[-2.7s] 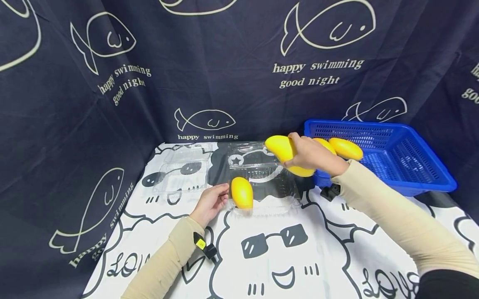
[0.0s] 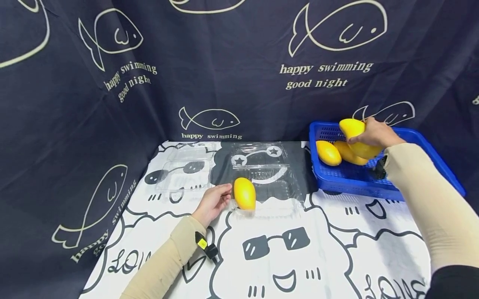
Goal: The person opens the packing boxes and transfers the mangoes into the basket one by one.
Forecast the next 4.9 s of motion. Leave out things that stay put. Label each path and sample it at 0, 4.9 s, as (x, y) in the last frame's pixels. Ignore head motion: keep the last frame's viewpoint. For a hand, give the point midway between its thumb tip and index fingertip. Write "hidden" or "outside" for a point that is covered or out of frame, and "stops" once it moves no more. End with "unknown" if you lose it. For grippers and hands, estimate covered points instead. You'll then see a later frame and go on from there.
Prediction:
large yellow mango: (359, 139) (374, 164)

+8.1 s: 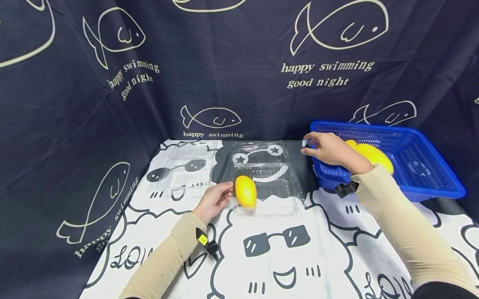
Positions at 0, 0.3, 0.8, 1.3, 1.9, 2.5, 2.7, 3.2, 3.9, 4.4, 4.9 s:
right hand: (308, 145) (303, 145) (292, 154) (281, 163) (269, 173) (260, 180) (258, 181) (251, 189) (244, 190) (246, 190) (249, 191)

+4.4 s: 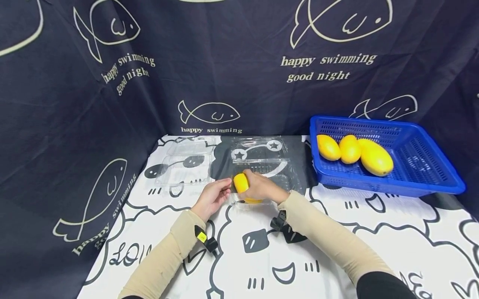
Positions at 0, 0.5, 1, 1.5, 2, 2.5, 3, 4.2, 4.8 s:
small orange-yellow mango: (247, 188) (248, 189) (252, 188) (255, 187) (258, 182) (263, 175) (264, 173) (271, 163) (276, 158)
right hand: (245, 187) (248, 187) (251, 188) (254, 186) (259, 180) (264, 172) (265, 170) (273, 159) (279, 153)

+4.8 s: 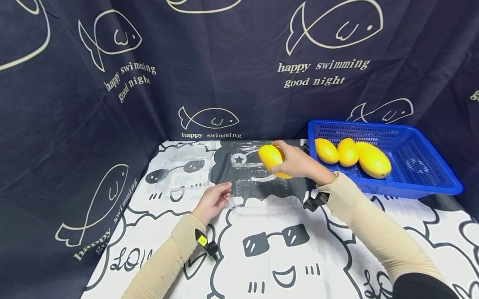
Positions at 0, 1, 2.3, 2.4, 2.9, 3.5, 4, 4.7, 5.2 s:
small orange-yellow mango: (275, 161) (282, 155) (306, 147) (310, 148) (326, 148) (335, 152) (338, 159) (333, 166) (333, 168)
right hand: (277, 157) (285, 149) (308, 142) (312, 142) (328, 141) (336, 147) (336, 153) (333, 163) (335, 166)

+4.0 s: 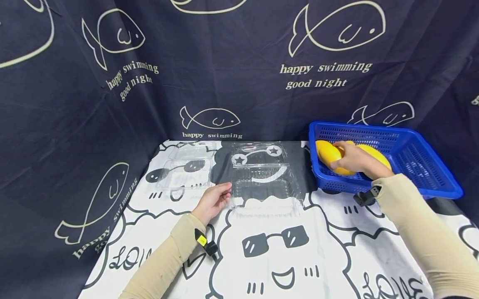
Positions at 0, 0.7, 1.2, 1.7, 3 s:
small orange-yellow mango: (338, 161) (334, 168) stops
right hand: (337, 155) (333, 165) (336, 169) (336, 169) unknown

